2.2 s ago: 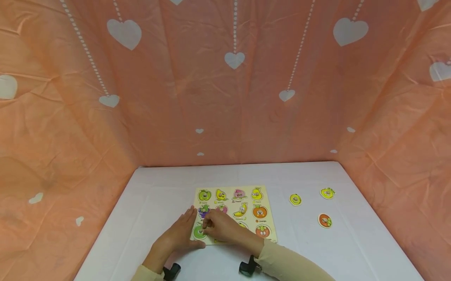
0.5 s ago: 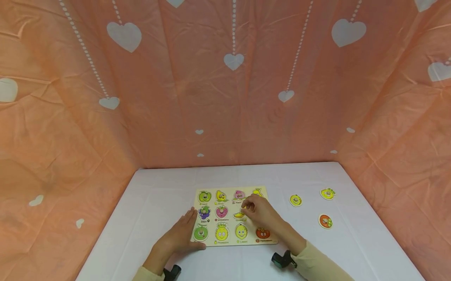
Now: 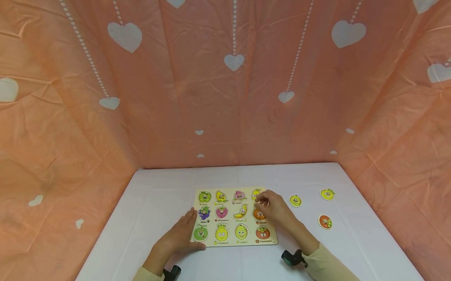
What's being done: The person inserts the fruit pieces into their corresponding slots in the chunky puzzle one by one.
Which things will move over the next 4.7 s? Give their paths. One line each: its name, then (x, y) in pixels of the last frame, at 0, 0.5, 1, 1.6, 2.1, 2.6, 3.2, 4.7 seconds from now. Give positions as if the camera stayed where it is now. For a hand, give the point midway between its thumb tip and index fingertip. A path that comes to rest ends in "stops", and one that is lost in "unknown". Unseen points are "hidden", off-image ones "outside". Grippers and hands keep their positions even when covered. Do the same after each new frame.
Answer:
right hand: (253, 205) (266, 201) (278, 199) (294, 196) (308, 193) (318, 192) (325, 193) (327, 195)

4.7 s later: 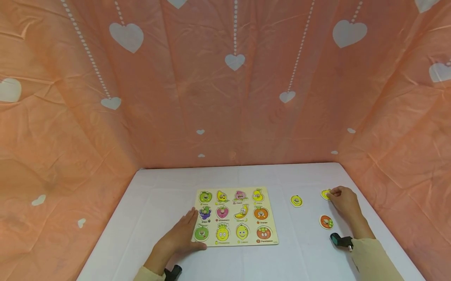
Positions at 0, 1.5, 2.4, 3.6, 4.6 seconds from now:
yellow pineapple puzzle piece: (328, 194) (301, 192) (286, 196) (261, 208) (243, 217)
right hand: (328, 195) (301, 193) (285, 197) (259, 207) (241, 218)

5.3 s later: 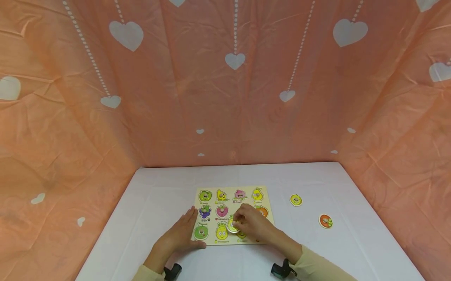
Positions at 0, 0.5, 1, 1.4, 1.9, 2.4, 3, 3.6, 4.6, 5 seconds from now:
yellow pineapple puzzle piece: (233, 225) (227, 229) (224, 230) stops
right hand: (231, 225) (224, 230) (221, 230) (220, 230) (219, 231) (220, 231) (226, 227) (235, 219) (261, 208) (272, 203)

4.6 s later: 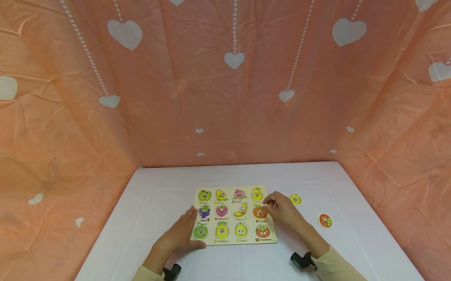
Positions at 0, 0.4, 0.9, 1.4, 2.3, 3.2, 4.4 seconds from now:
yellow lemon puzzle piece: (296, 199) (296, 199) (296, 199) (296, 199) (295, 199) (291, 201) (276, 201)
right hand: (261, 207) (271, 203) (283, 199) (292, 199) (294, 201) (290, 202) (274, 202)

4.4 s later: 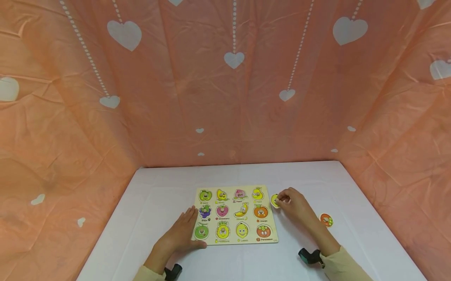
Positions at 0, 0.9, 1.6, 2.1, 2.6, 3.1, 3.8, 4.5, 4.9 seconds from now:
yellow lemon puzzle piece: (276, 201) (261, 210) (255, 218) (248, 227) (243, 230) stops
right hand: (275, 202) (260, 211) (252, 219) (245, 227) (241, 231) (239, 232) (239, 232) (241, 231) (245, 231)

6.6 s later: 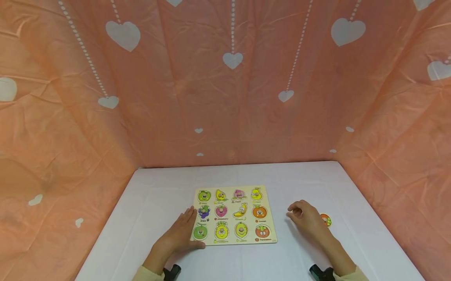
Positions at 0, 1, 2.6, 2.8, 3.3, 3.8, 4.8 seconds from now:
orange-red persimmon puzzle piece: (326, 219) hidden (325, 219) (321, 214) (309, 207) (294, 206) (272, 215)
right hand: (286, 214) (312, 214) (322, 221) (319, 217) (307, 209) (292, 209) (269, 217)

